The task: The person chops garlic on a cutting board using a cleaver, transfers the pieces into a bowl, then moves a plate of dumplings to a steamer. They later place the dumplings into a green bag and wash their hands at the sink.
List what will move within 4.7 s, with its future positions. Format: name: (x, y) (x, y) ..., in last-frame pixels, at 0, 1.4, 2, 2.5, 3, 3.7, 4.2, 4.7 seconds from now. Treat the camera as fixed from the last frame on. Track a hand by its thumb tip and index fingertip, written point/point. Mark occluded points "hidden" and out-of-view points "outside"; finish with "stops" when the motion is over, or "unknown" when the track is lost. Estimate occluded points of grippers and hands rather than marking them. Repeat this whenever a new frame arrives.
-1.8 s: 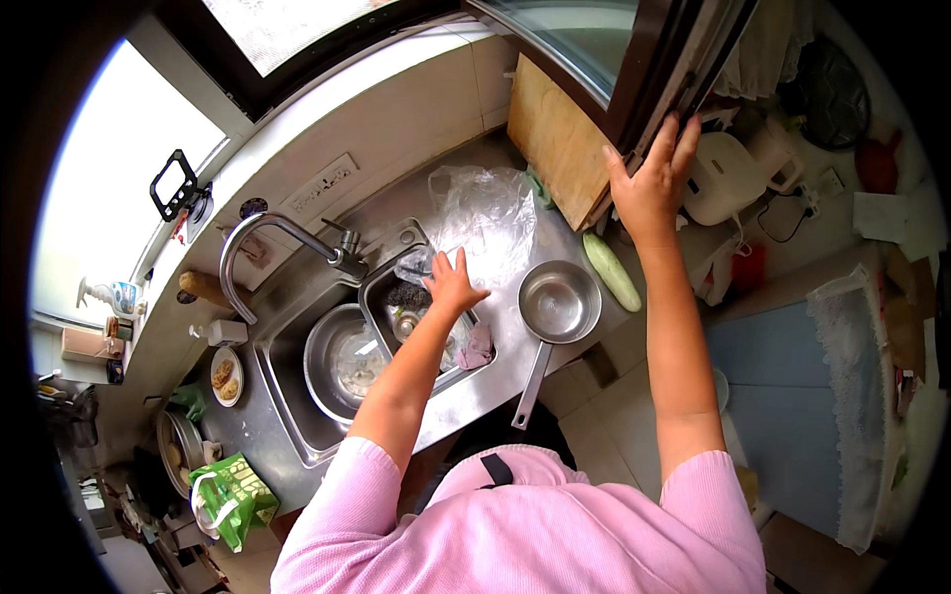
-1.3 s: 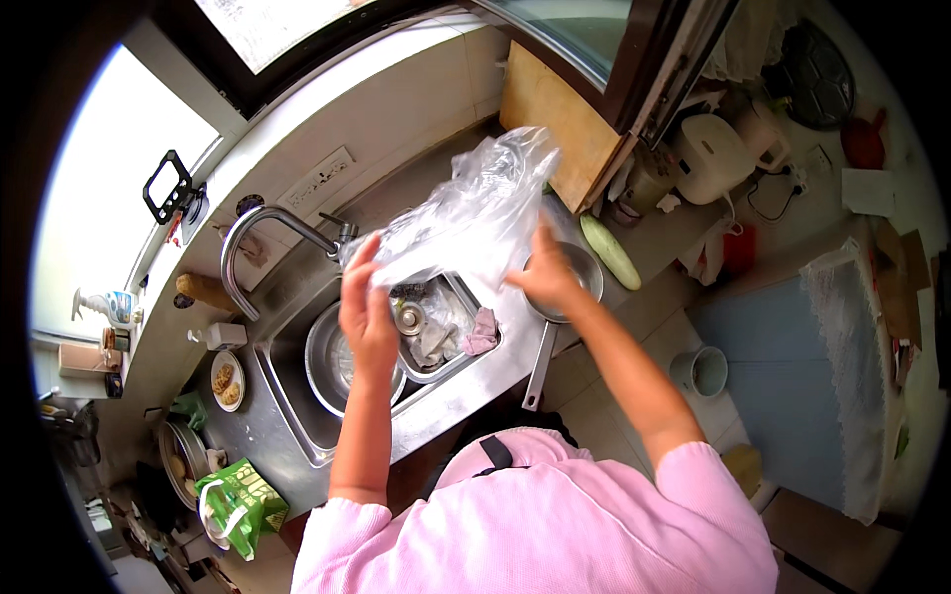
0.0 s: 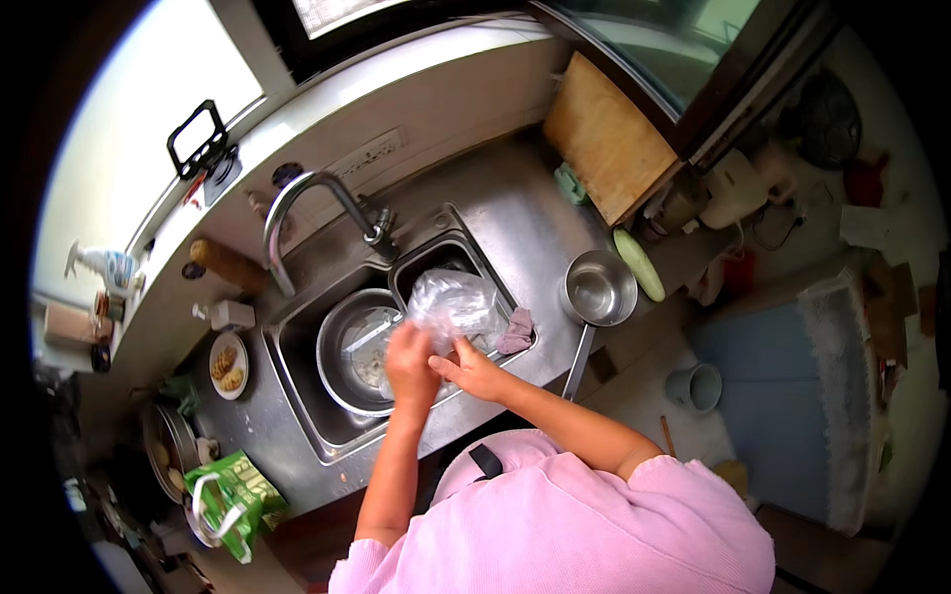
pink dishcloth: (516, 333) (516, 333) (516, 333) (516, 333) (516, 333) (523, 325) (382, 484) (324, 438)
left hand: (428, 348)/(427, 331) (531, 430)/(526, 423) (558, 393)/(547, 386) (559, 397)/(548, 390) (520, 450)/(514, 443) (412, 531)/(427, 538) (406, 550)/(419, 549) (383, 565)/(390, 563)
right hand: (434, 363)/(434, 332) (647, 169)/(645, 154) (684, 142)/(678, 132) (688, 216)/(679, 217) (582, 384)/(577, 390) (528, 326)/(527, 315) (396, 483)/(391, 478) (339, 441)/(341, 434)

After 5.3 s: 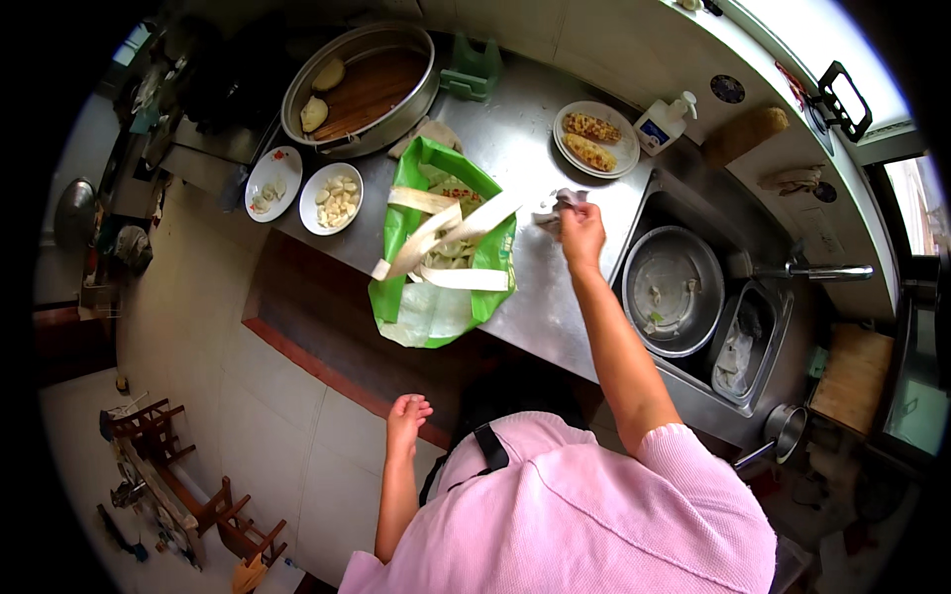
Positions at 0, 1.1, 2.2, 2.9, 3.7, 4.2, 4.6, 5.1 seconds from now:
pink dishcloth: (563, 208) (499, 138) (643, 258) (526, 132) (673, 161) (638, 170) (654, 267) (658, 264)
left hand: (415, 399)/(422, 400) (433, 409)/(438, 409) (476, 408)/(481, 407) (462, 428)/(466, 427) (477, 411)/(480, 410) (496, 418)/(498, 415) (511, 405)/(512, 402) (516, 415)/(517, 413)
right hand: (564, 206)/(572, 210) (505, 157)/(504, 141) (645, 262)/(641, 259) (524, 144)/(524, 141) (669, 166)/(667, 154) (639, 174)/(633, 164) (651, 268)/(646, 266) (724, 225)/(736, 218)

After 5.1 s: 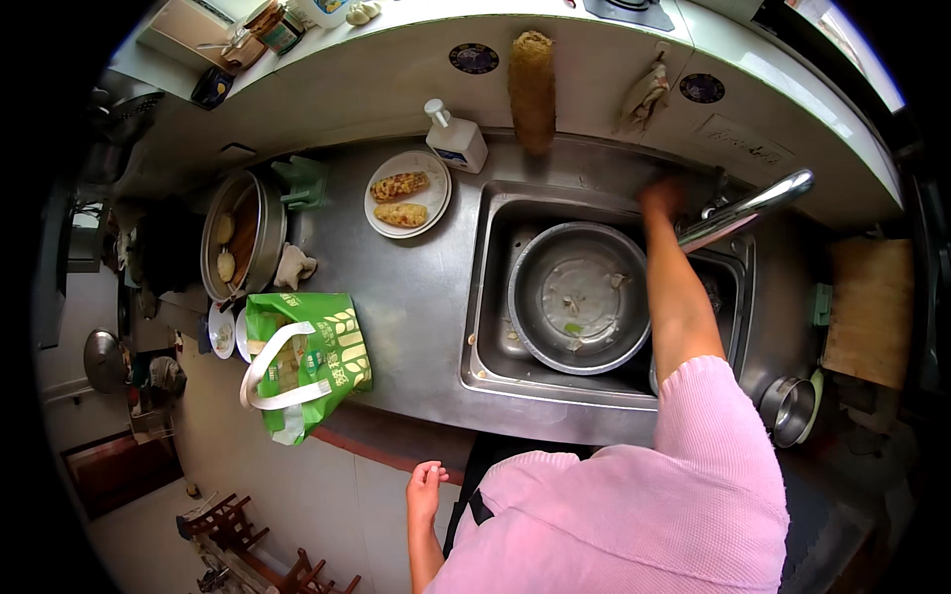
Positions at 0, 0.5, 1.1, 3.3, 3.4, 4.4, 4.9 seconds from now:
pink dishcloth: (523, 286) (529, 281) (458, 361) (543, 334) (547, 337) (532, 311) (576, 309)
left hand: (436, 470)/(441, 466) (448, 449)/(452, 447) (458, 417)/(465, 416) (554, 298)/(567, 306) (557, 301)/(571, 309) (538, 299)/(557, 298) (545, 294)/(534, 302)
right hand: (634, 186)/(647, 171) (532, 268)/(522, 262) (470, 391)/(465, 379) (556, 288)/(560, 292) (563, 284)/(566, 288) (538, 314)/(547, 303) (594, 300)/(598, 295)

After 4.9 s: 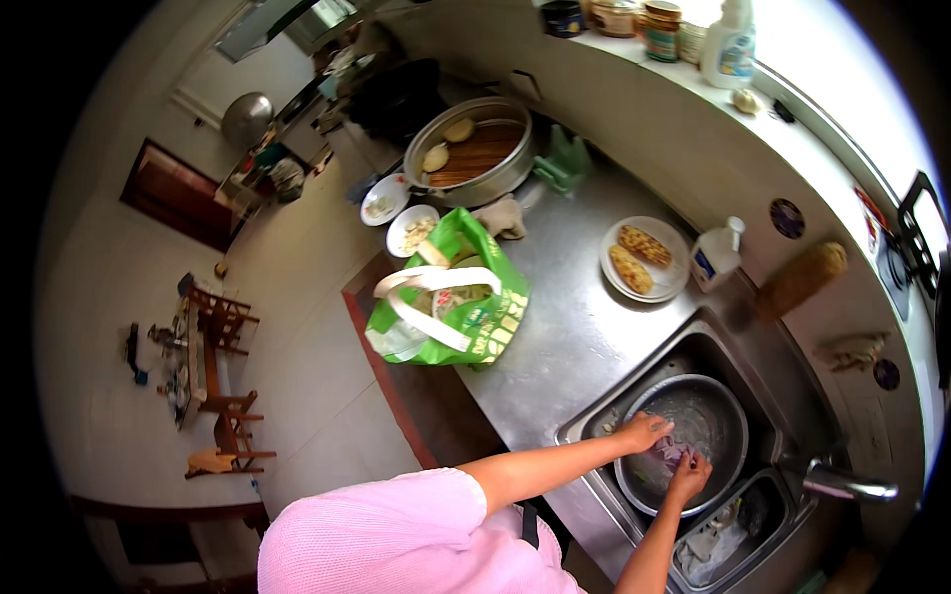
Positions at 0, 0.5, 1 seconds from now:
left hand: (665, 422)/(650, 418) (680, 439)/(682, 430) (680, 448)/(683, 445)
right hand: (687, 456)/(693, 455) (669, 465)/(670, 464) (695, 473)/(704, 471)

